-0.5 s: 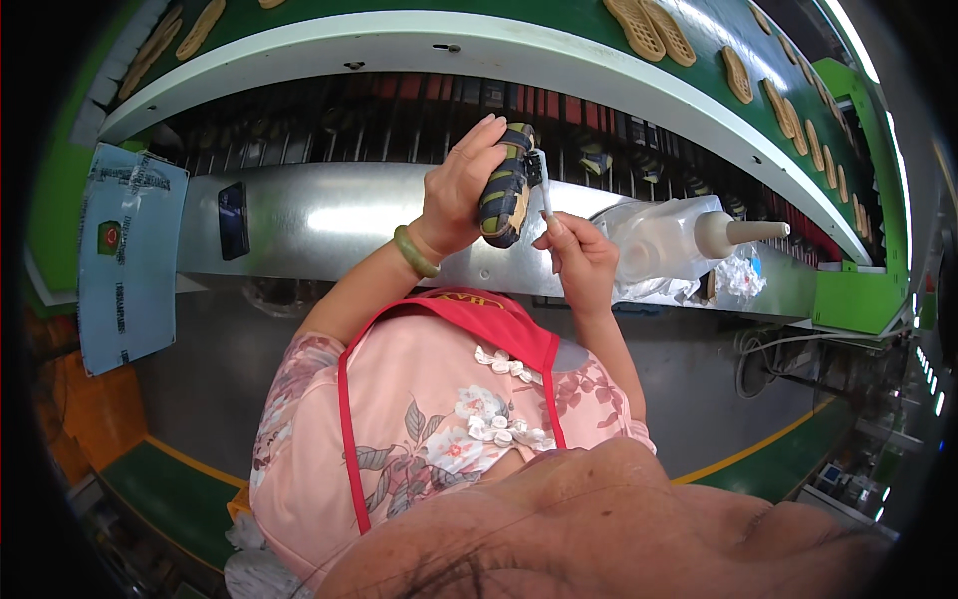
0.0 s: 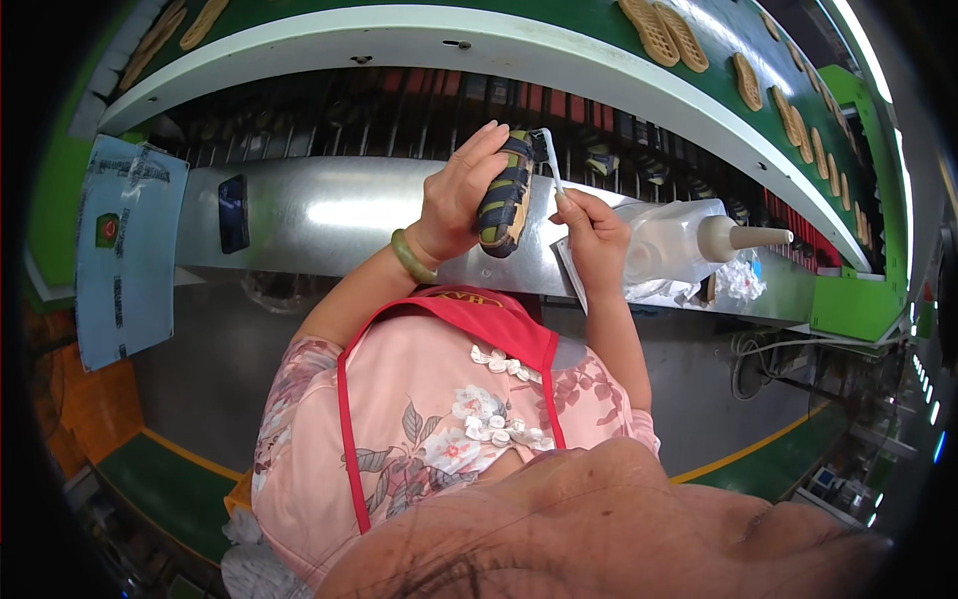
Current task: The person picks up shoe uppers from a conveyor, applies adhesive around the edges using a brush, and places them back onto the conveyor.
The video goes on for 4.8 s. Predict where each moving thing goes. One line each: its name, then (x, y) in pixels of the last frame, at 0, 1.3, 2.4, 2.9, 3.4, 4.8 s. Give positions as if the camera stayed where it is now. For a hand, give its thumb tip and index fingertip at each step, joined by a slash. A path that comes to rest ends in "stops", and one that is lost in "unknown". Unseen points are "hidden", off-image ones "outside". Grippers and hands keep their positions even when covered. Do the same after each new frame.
white-handled glue brush: (557, 180) (549, 200) (549, 225) (551, 225) (553, 217) (552, 213)
left hand: (512, 188)/(508, 157) (503, 187)/(500, 153) (508, 200)/(506, 164) (508, 212)/(510, 173) (505, 217)/(515, 179) (505, 248)/(522, 179)
right hand: (561, 201)/(560, 195) (552, 218)/(554, 209) (548, 238)/(554, 227) (555, 238)/(561, 227) (550, 227)/(554, 216) (549, 223)/(554, 211)

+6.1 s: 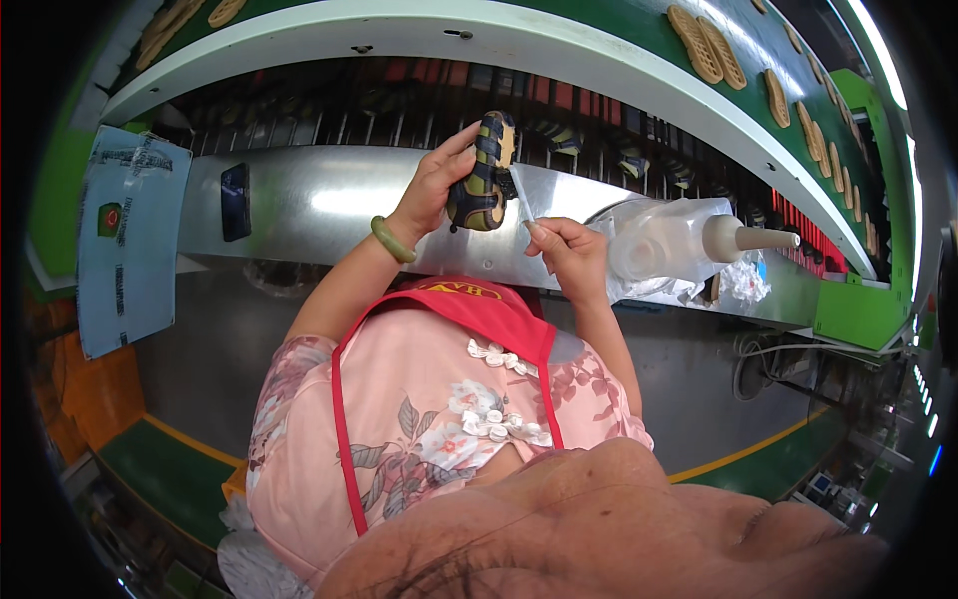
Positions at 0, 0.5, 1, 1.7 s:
navy and green shoe upper: (484, 174) (494, 193) (491, 188) (481, 179)
white-handled glue brush: (527, 210) (549, 177) (546, 203) (535, 218)
left hand: (473, 153)/(492, 126) (493, 176)/(504, 143) (485, 160)/(506, 143) (472, 138)/(501, 158)
right hand: (536, 227)/(532, 225) (552, 197)/(550, 194) (548, 214)/(552, 203) (535, 227)/(540, 216)

